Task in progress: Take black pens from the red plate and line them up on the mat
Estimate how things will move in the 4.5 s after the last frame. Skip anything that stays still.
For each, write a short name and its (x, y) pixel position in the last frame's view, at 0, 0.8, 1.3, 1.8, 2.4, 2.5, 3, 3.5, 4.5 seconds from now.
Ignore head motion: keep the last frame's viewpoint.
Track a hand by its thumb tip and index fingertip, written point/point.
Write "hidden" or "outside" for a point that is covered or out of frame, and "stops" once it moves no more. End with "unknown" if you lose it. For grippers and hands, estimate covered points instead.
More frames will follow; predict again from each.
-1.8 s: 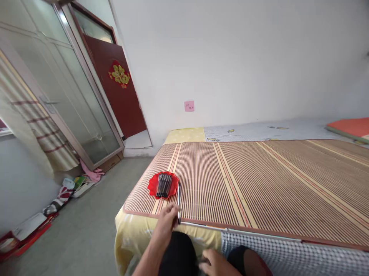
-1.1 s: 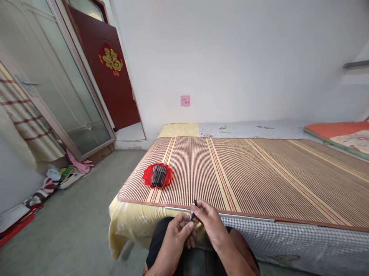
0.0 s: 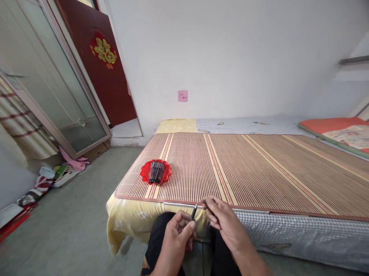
black pen: (192, 218) (196, 220) (194, 222) (194, 222) (195, 233) (198, 235) (191, 217) (189, 216) (171, 210)
black pen cap: (231, 188) (209, 206) (208, 207) (209, 207) (214, 203) (229, 195) (225, 199) (221, 199) (188, 173)
thin pen refill: hidden hidden hidden hidden (201, 214) (210, 209) (208, 213) (204, 212) (180, 198)
left hand: (197, 219)/(191, 224) (198, 221)/(197, 228) (200, 224)/(196, 226) (199, 222)/(198, 234) (198, 222)/(204, 243) (199, 227)/(204, 250) (206, 221)/(200, 226) (205, 223)/(199, 224) (179, 208)/(179, 211)
right hand: (205, 199)/(202, 206) (196, 205)/(196, 212) (196, 204)/(196, 211) (197, 206)/(193, 209) (203, 200)/(200, 202) (218, 192)/(214, 191) (214, 196)/(210, 196) (209, 196)/(207, 199) (186, 175)/(184, 174)

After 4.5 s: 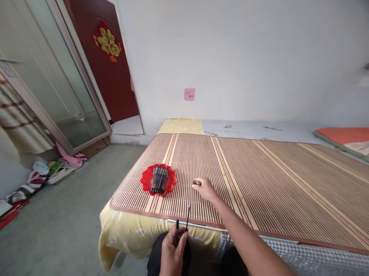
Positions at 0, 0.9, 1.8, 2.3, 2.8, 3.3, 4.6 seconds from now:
black pen: (177, 232) (178, 230) (187, 203) (187, 194) stops
black pen cap: (197, 183) (189, 175) stops
thin pen refill: (188, 217) (188, 217) (193, 194) (192, 193) (191, 194) hidden hidden
left hand: (189, 232)/(187, 232) (186, 232)/(187, 231) (198, 203)/(196, 209) (184, 191)/(184, 190) (186, 194)/(187, 193) (184, 192)/(186, 189) (186, 185)/(189, 178)
right hand: (193, 185)/(191, 182) (189, 178)/(188, 174) (192, 198)/(194, 204) (193, 195)/(191, 194) (193, 196)/(189, 192) (192, 201)/(188, 190) (191, 201)/(188, 194)

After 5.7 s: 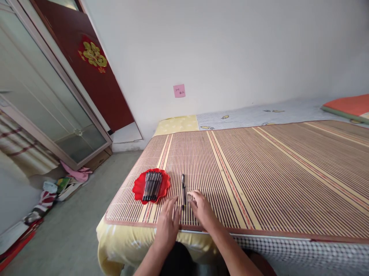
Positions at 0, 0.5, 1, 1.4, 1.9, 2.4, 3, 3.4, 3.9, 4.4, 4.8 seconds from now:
left hand: (177, 207)/(178, 196) (170, 253)/(175, 246) (171, 252)/(177, 251) (170, 250)/(176, 251) (170, 250)/(177, 244) (185, 212)/(187, 196) (185, 212)/(186, 198) (184, 212)/(186, 198) (183, 212)/(185, 198) (183, 211)/(184, 198) (153, 203)/(156, 201)
right hand: (191, 199)/(185, 194) (195, 198)/(187, 195) (186, 212)/(182, 200) (183, 213)/(179, 202) (186, 214)/(180, 200) (193, 208)/(183, 195) (193, 208)/(183, 195) (193, 207)/(181, 195) (190, 205)/(182, 193) (192, 203)/(183, 192) (195, 197)/(189, 192)

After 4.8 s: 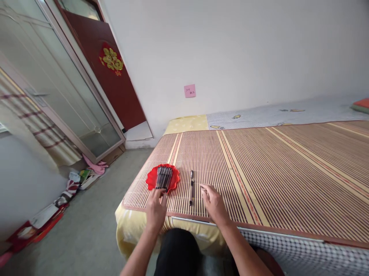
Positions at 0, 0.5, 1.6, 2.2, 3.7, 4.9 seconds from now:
black pen: hidden (158, 180) (205, 239) (203, 236) (190, 229) (190, 229)
black pen cap: hidden hidden (209, 227) (208, 222) (198, 171) (196, 172)
left hand: (165, 193)/(167, 192) (161, 179)/(159, 182) (206, 245)/(208, 247) (207, 232)/(206, 238) (188, 232)/(192, 236) (188, 231)/(191, 235)
right hand: (204, 191)/(198, 186) (207, 191)/(202, 188) (205, 231)/(207, 233) (203, 220)/(207, 225) (198, 174)/(197, 174) (199, 173)/(196, 173)

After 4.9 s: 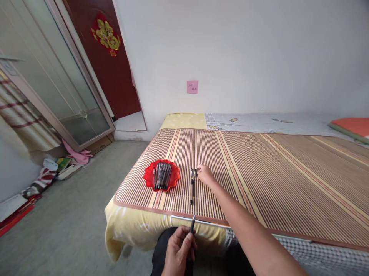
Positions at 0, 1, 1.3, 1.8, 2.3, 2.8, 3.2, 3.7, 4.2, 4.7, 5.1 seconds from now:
black pen: (192, 229) (190, 228) (190, 226) (197, 236) (199, 240) (202, 241) (201, 243) (202, 256) (203, 233) (209, 227) (204, 215)
thin pen refill: hidden hidden hidden hidden hidden hidden hidden (209, 237) (235, 224) (218, 227) (213, 230)
left hand: (193, 232)/(193, 236) (191, 230)/(191, 234) (195, 229)/(191, 230) (204, 242)/(195, 244) (209, 248)/(199, 245) (207, 247)/(202, 252) (207, 249)/(199, 253) (207, 247)/(207, 260) (211, 238)/(206, 245) (222, 235)/(218, 237) (212, 215)/(209, 226)
right hand: (198, 172)/(195, 171) (200, 175)/(197, 171) (197, 209)/(195, 216) (199, 222)/(198, 228) (202, 226)/(202, 230) (206, 229)/(200, 230) (206, 232)/(199, 231) (209, 229)/(204, 226) (248, 207)/(241, 203) (223, 213)/(211, 210) (205, 205)/(204, 212)

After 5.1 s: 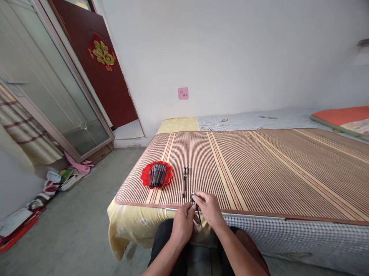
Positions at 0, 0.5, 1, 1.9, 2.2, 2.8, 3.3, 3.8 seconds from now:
black pen: (193, 204) (193, 187) (187, 187) (187, 187) (187, 187) (190, 186) stops
left hand: (198, 203)/(197, 213) (184, 203)/(185, 200) (180, 214)/(185, 211) (197, 219)/(199, 199) (200, 218)/(199, 197) (200, 218)/(198, 196) (200, 214)/(197, 195) (200, 214)/(197, 195)
right hand: (191, 194)/(192, 201) (192, 173)/(192, 178) (195, 179)/(192, 177) (197, 183)/(189, 174) (196, 182)/(189, 174) (195, 180)/(189, 175) (196, 179)/(190, 175) (194, 182)/(189, 176)

